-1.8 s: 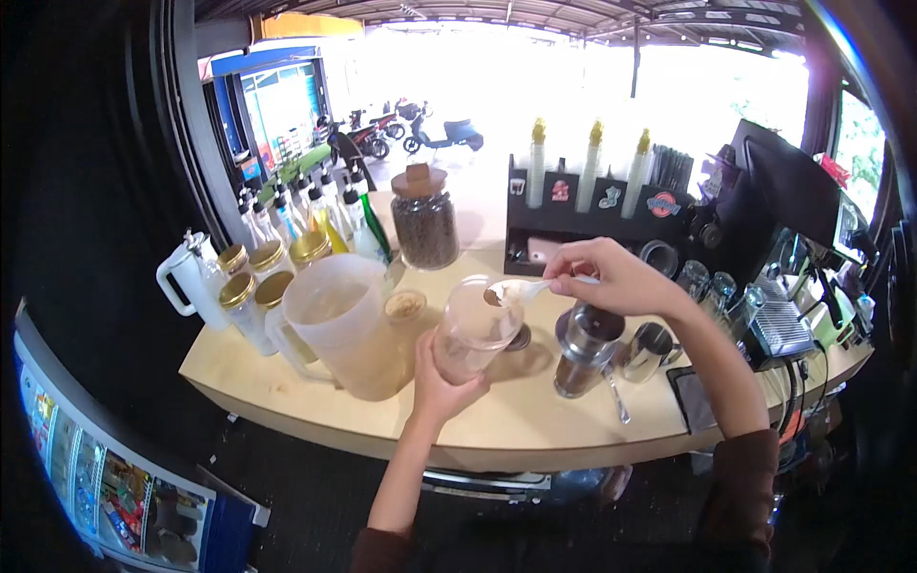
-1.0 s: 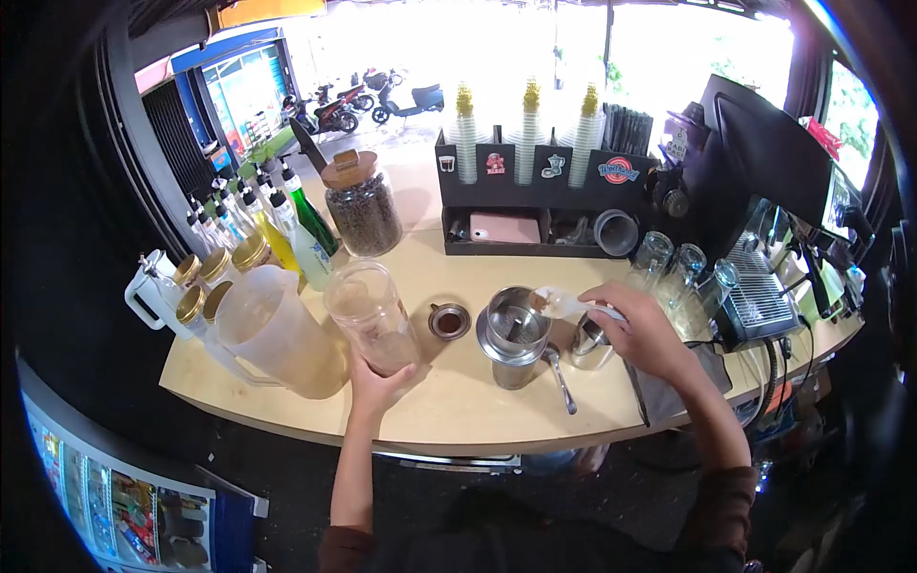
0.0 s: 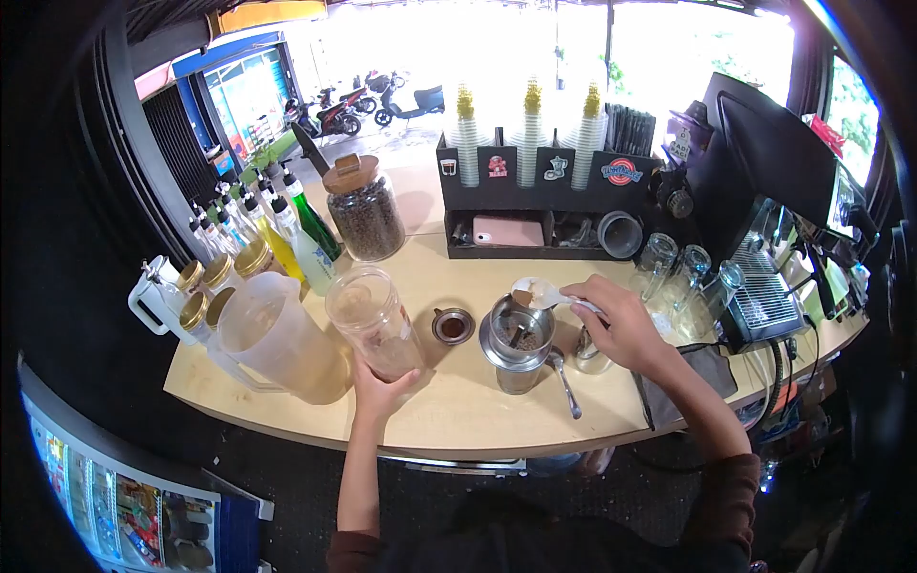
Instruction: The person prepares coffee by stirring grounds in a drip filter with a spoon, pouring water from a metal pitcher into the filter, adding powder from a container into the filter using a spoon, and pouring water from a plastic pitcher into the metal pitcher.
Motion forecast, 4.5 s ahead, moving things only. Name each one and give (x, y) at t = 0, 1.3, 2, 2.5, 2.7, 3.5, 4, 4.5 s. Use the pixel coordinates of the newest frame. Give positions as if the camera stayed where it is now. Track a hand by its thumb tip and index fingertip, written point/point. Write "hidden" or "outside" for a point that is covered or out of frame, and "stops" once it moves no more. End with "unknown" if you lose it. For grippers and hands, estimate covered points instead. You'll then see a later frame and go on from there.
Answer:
white plastic scoop: (546, 297) (565, 301) (557, 310) (357, 286) hidden hidden hidden hidden
small metal pitcher: (592, 351) (592, 351) (592, 351) (592, 351) (592, 351) (592, 351) (616, 334) (601, 304)
left hand: (418, 371)/(372, 331) (419, 372)/(374, 331) (417, 373)/(373, 331) (411, 369)/(364, 330) (411, 366)/(362, 328) (524, 356)/(497, 289) (537, 368)/(513, 305) (538, 369)/(514, 307)
right hand: (578, 308)/(568, 295) (595, 321)/(587, 304) (590, 322)/(580, 307) (399, 279)/(379, 269) (385, 282)/(357, 274) (630, 330)/(628, 337) (643, 318)/(651, 329) (623, 280)/(644, 282)

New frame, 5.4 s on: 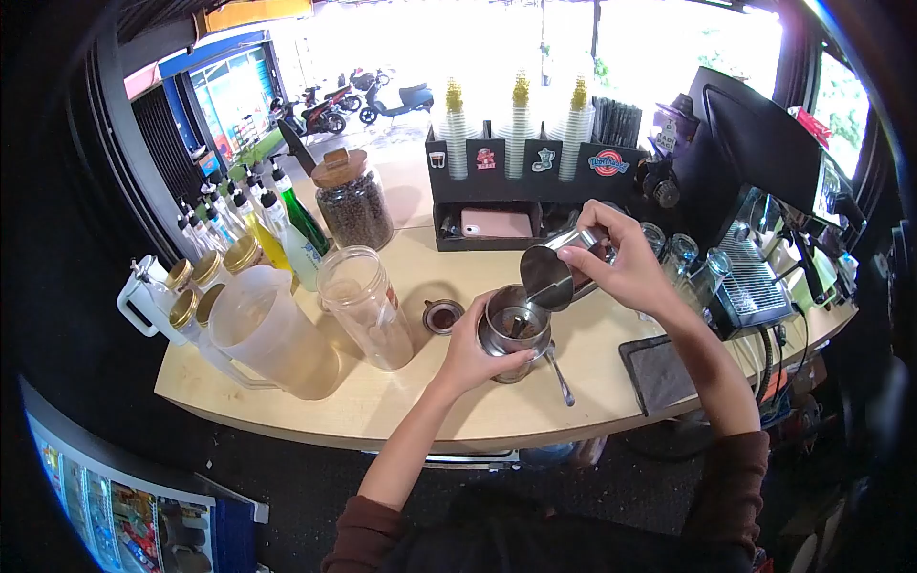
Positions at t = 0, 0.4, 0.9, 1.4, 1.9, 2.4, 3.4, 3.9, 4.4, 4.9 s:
steel drip filter: (516, 322) (515, 322) (515, 323) (515, 323) (516, 322) (517, 321) (512, 319) (509, 320) (514, 319) (519, 304)
small metal pitcher: (559, 269) (555, 270) (553, 272) (557, 269) (552, 262) (558, 260) (622, 320) (640, 314) stops
metal spoon: (559, 374) (559, 374) (559, 374) (559, 374) (559, 374) (559, 374) (559, 374) (556, 357) (570, 298) (548, 299)
right hand: (563, 251)/(587, 245) (559, 251)/(585, 243) (554, 255)/(581, 244) (556, 252)/(585, 240) (550, 244)/(581, 231) (555, 239)/(586, 229) (635, 302)/(637, 308) (561, 373)/(564, 366) (612, 321)/(609, 310) (571, 321)/(564, 303)

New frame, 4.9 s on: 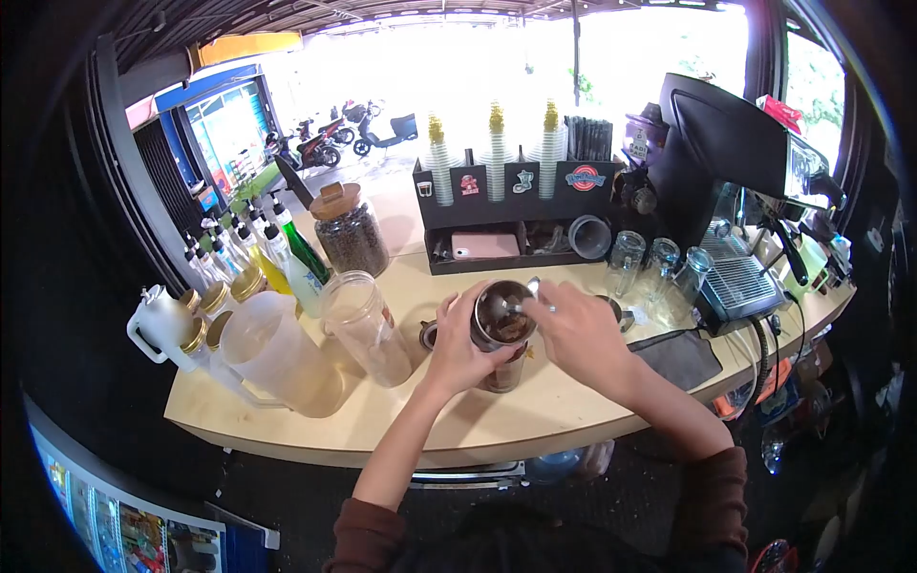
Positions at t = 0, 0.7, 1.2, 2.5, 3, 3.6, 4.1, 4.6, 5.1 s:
metal spoon: (524, 305) (522, 320) (521, 315) (520, 313) (511, 313) (515, 310) (518, 306) (506, 309) (496, 314)
left hand: (516, 349)/(489, 283) (501, 362)/(509, 294) (503, 362)/(505, 292) (508, 358)/(506, 296) (520, 353)/(499, 292) (521, 338)/(487, 281) (500, 353)/(504, 287) (499, 349)/(498, 282) (502, 351)/(493, 281)
right hand: (548, 325)/(539, 308) (551, 338)/(538, 330) (547, 336)/(542, 331) (549, 331)/(544, 323) (541, 335)/(531, 318) (542, 342)/(528, 322) (547, 315)/(544, 310) (529, 314)/(532, 310) (524, 317)/(524, 311)

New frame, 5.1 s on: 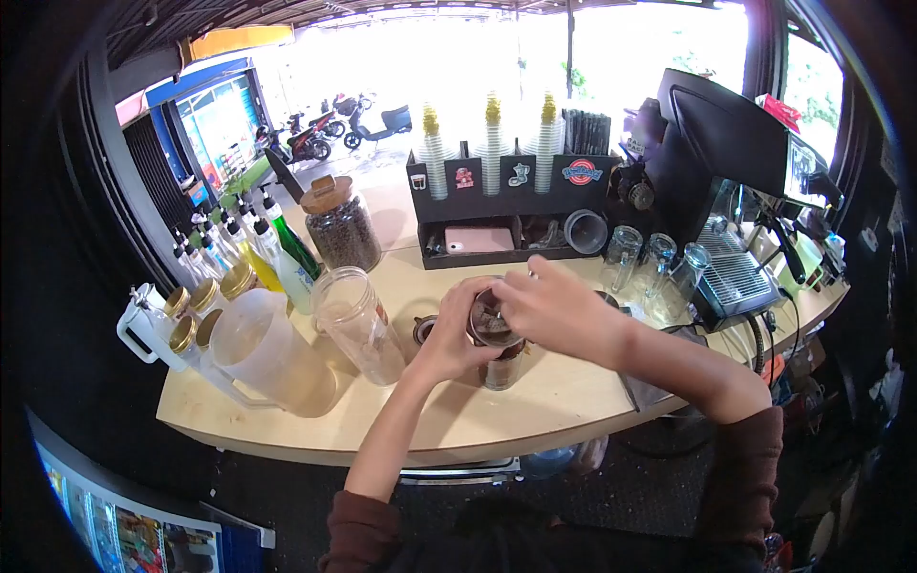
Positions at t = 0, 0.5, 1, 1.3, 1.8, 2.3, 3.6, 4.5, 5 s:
metal spoon: (496, 312) (495, 316) (503, 311) (507, 309) (511, 307) (512, 311) (522, 309) (525, 293) (483, 292)
left hand: (501, 348)/(492, 277) (497, 353)/(499, 279) (522, 339)/(479, 285) (528, 339)/(481, 285) (531, 335)/(483, 281) (521, 341)/(496, 276) (515, 344)/(483, 288) (517, 323)/(513, 295) (490, 298)/(484, 295)
right hand: (524, 314)/(523, 308) (527, 321)/(521, 315) (530, 338)/(524, 323) (539, 332)/(534, 314) (538, 340)/(534, 317) (545, 326)/(540, 313) (551, 303)/(546, 299) (531, 296)/(531, 285) (608, 296)/(611, 286)

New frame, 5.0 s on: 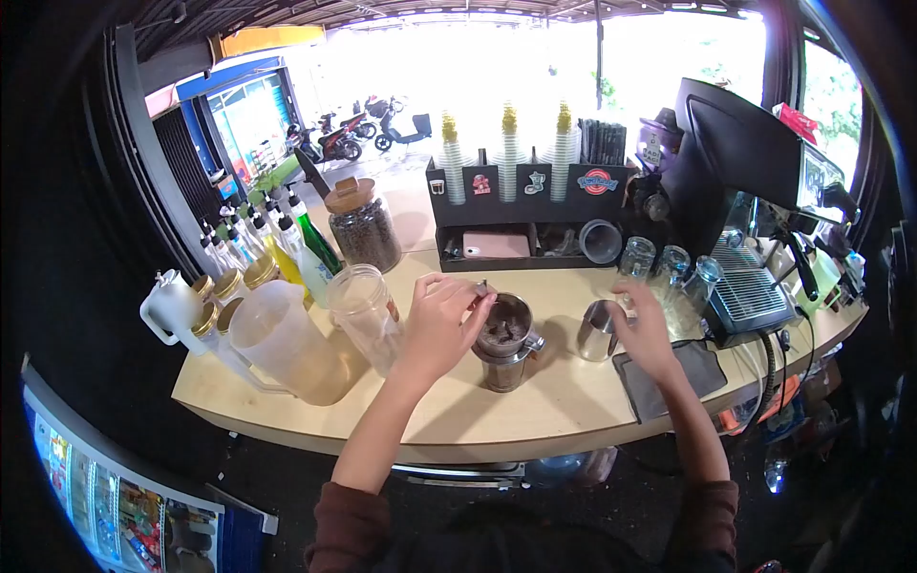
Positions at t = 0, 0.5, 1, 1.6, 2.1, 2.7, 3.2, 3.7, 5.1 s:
small metal pitcher: (598, 331) (603, 332) (599, 307) (469, 271) (436, 267) (429, 267) (435, 268) (432, 273) (469, 283)
metal spoon: (484, 294) (468, 298) (461, 303) (458, 306) (460, 307) (458, 305) (455, 304) (425, 296) (431, 302)
left hand: (490, 300)/(486, 296) (462, 296)/(463, 290) (449, 302)/(451, 298) stops
right hand: (611, 305)/(616, 294) (632, 327)/(630, 328) (632, 289)/(637, 294) (552, 259)/(573, 250) (528, 261)/(545, 246) (521, 261)/(536, 250) (528, 263)/(542, 246) (526, 260)/(542, 245) (543, 269)/(558, 249)

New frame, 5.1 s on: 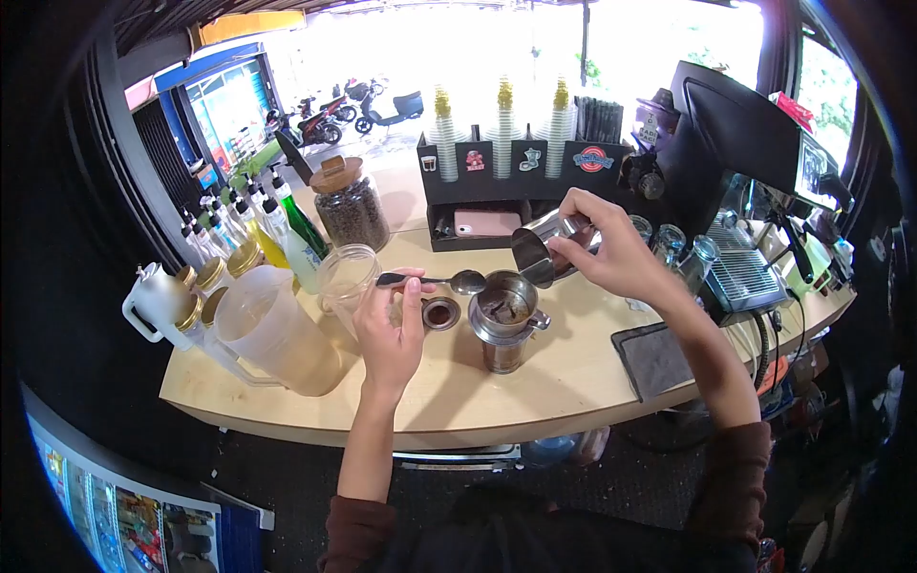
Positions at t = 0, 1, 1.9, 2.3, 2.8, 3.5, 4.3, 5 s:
steel drip filter: (504, 307) (504, 307) (504, 307) (504, 307) (504, 307) (513, 295) (505, 291) (504, 283)
small metal pitcher: (550, 248) (586, 266) (592, 307) stops
metal spoon: (434, 281) (440, 283) (577, 352) (579, 348) (567, 344) stops
left hand: (413, 280)/(418, 274) (419, 287)/(423, 279) (567, 368)/(575, 352) (573, 366)/(582, 350) (571, 377)/(576, 365) (534, 325)/(500, 266) (531, 317)/(489, 266) (528, 310)/(487, 261)
right hand: (553, 245)/(568, 224) (593, 248)/(615, 241) (619, 297)/(620, 307) (618, 302)/(617, 314) stops

